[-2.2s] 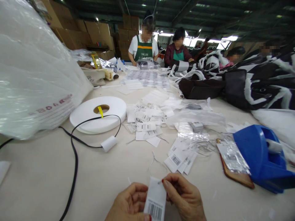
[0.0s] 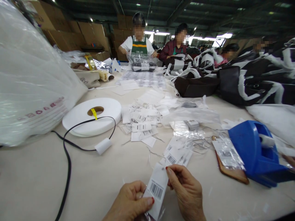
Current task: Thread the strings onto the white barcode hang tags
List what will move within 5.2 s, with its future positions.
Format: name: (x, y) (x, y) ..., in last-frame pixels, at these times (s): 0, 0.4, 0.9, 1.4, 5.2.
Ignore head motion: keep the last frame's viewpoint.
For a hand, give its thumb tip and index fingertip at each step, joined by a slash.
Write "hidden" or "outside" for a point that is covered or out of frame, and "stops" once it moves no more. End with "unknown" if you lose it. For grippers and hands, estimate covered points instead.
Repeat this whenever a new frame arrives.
white barcode hang tag with clear plastic sleeve: (156, 190) (152, 196) (153, 195) (154, 194) (151, 189)
left hand: (157, 200)/(152, 199) (154, 192)/(150, 193) (157, 189)/(153, 189) (158, 190)/(153, 192) (157, 179)/(159, 179)
right hand: (166, 169)/(166, 171) (162, 174)/(162, 177) (163, 176)/(162, 181) (163, 177)/(162, 182) (161, 178)/(161, 184)

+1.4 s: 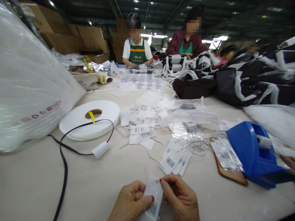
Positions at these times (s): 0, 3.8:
white barcode hang tag with clear plastic sleeve: (153, 200) (150, 194)
left hand: (156, 195)/(151, 196) (155, 184)/(157, 183)

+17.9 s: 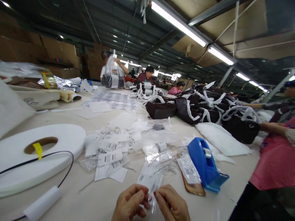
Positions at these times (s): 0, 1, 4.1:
left hand: (145, 191)/(148, 193) (149, 196)/(145, 203) unknown
right hand: (157, 194)/(155, 204) (169, 197)/(168, 183) unknown

